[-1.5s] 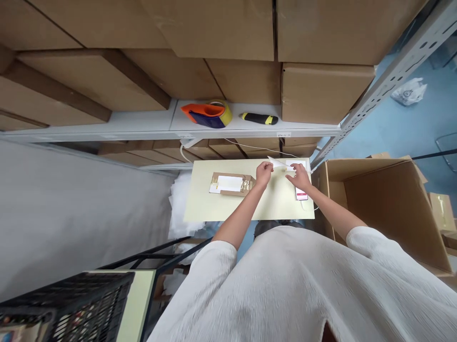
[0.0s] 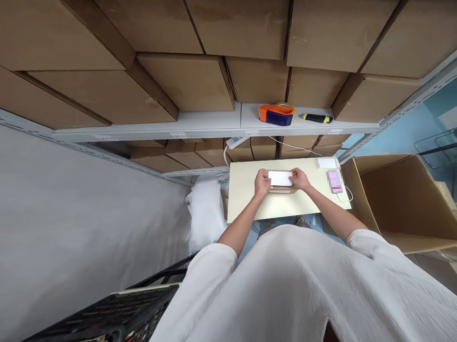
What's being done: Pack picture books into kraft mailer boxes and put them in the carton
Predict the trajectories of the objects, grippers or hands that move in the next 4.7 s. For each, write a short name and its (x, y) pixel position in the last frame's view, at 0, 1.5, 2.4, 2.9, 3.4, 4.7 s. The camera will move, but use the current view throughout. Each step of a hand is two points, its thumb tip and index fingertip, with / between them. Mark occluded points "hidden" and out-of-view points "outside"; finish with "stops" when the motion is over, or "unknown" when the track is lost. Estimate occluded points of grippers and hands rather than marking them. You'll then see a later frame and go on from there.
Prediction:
white shipping label: (280, 178) (280, 179) (279, 180) (282, 180) (286, 185) (400, 199)
small taped kraft mailer box: (281, 183) (281, 183) (279, 183) (281, 182) (287, 186) (403, 200)
left hand: (270, 180)/(267, 171) (273, 183)/(277, 178) (275, 187)/(270, 173) (274, 195)/(272, 175) (276, 198)/(278, 173) (383, 197)/(396, 187)
right hand: (290, 178)/(291, 173) (288, 180)/(286, 178) (282, 190)/(288, 175) (287, 194)/(292, 175) (296, 199)/(294, 178) (398, 217)/(416, 207)

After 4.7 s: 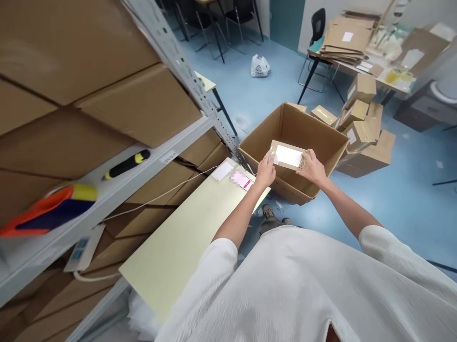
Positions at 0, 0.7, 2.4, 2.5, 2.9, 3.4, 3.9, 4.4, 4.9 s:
white shipping label: (288, 156) (287, 163) (274, 172) (272, 174) (274, 176) (272, 172) (272, 172) (272, 172) hidden
small taped kraft mailer box: (288, 157) (287, 163) (274, 173) (272, 174) (274, 176) (272, 173) (272, 173) (272, 173) hidden
left hand: (273, 169)/(275, 152) (277, 163)/(278, 156) (275, 180)/(272, 179) (273, 180)/(270, 179) (271, 178)/(270, 176) (275, 172)/(274, 170) (278, 164)/(280, 164) (277, 165)/(279, 163) (267, 179)/(269, 174)
right hand: (297, 172)/(301, 153) (292, 173)/(295, 162) unknown

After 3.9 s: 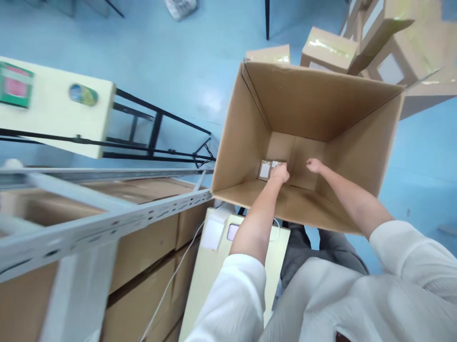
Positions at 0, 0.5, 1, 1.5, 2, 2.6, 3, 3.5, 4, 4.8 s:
left hand: (285, 173)/(287, 167) (289, 197)/(290, 188) (288, 251)/(286, 233) outside/(246, 338) outside outside outside outside outside outside
right hand: (306, 168)/(304, 165) (312, 191)/(308, 186) (309, 222)/(300, 218) (259, 315)/(252, 311) outside outside outside outside outside outside

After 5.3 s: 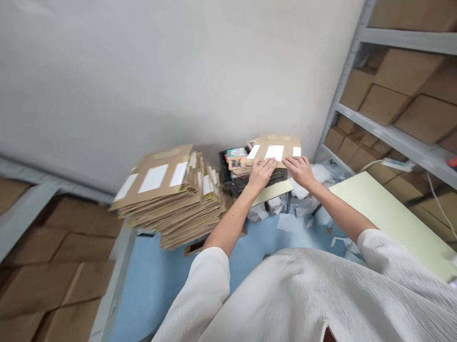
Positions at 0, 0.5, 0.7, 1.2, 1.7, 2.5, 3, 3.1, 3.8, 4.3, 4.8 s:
flattened kraft box with white labels: (275, 150) (349, 168) (360, 171) (352, 169) (309, 147) (179, 165) (158, 170) (160, 170) (174, 155) stops
left hand: (271, 168)/(280, 162) (341, 181)/(351, 178) (349, 182)/(360, 181) (341, 178)/(350, 178) (305, 162)/(313, 158) (190, 187)/(196, 173) (182, 181)/(185, 168) (190, 172)/(194, 161) (251, 150)/(253, 145) stops
right hand: (289, 168)/(280, 161) (358, 186)/(350, 178) (368, 190)/(360, 181) (359, 186)/(351, 178) (320, 165)/(313, 157) (211, 179)/(198, 170) (194, 178)/(182, 173) (203, 168)/(193, 162) (263, 145)/(258, 142) stops

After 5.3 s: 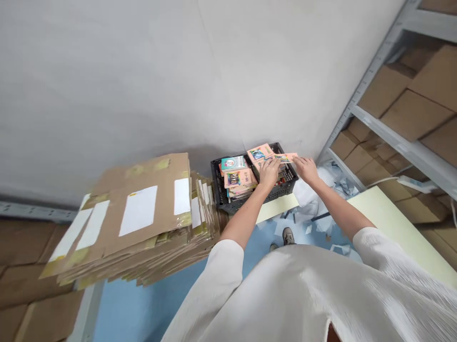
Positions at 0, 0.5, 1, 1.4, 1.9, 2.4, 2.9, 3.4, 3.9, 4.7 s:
pink picture book: (286, 158) (345, 177) (391, 201) (392, 214) (381, 225) (384, 229) (381, 229) (380, 230) (381, 232) (384, 225)
left hand: (277, 167)/(283, 160) (336, 182)/(342, 180) (382, 201)/(390, 201) (386, 211)/(392, 213) (373, 223)/(378, 226) (376, 224)/(380, 225) (368, 228)/(376, 230) (370, 231)/(378, 232) (374, 235)/(379, 232) (389, 220)/(384, 218)
right hand: (297, 165)/(291, 160) (356, 189)/(351, 183) (404, 214)/(397, 206) (405, 227)/(397, 220) (392, 239)/(385, 232) (387, 241)/(382, 235) (381, 239)/(379, 232) (382, 239)/(383, 233) (387, 238)/(387, 236) (396, 228)/(390, 228)

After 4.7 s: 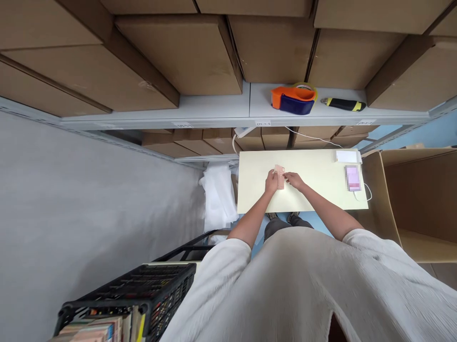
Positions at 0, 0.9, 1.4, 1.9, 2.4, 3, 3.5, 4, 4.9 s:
pink picture book: (279, 177) (277, 178) (285, 177) (278, 178) (277, 176) (256, 168) (249, 162) stops
left hand: (276, 172)/(274, 170) (272, 187)/(273, 179) (280, 183)/(283, 178) (269, 180)/(270, 176) (274, 195)/(279, 186) (256, 190)/(257, 177) (250, 185)/(250, 171) (248, 186)/(248, 173) (282, 185)/(284, 174)
right hand: (284, 174)/(282, 177) (284, 184)/(283, 179) (287, 181)/(287, 179) (281, 183)/(278, 183) (287, 195)/(281, 189) (267, 190)/(262, 179) (259, 187)/(255, 175) (265, 187)/(258, 175) (315, 157)/(313, 145)

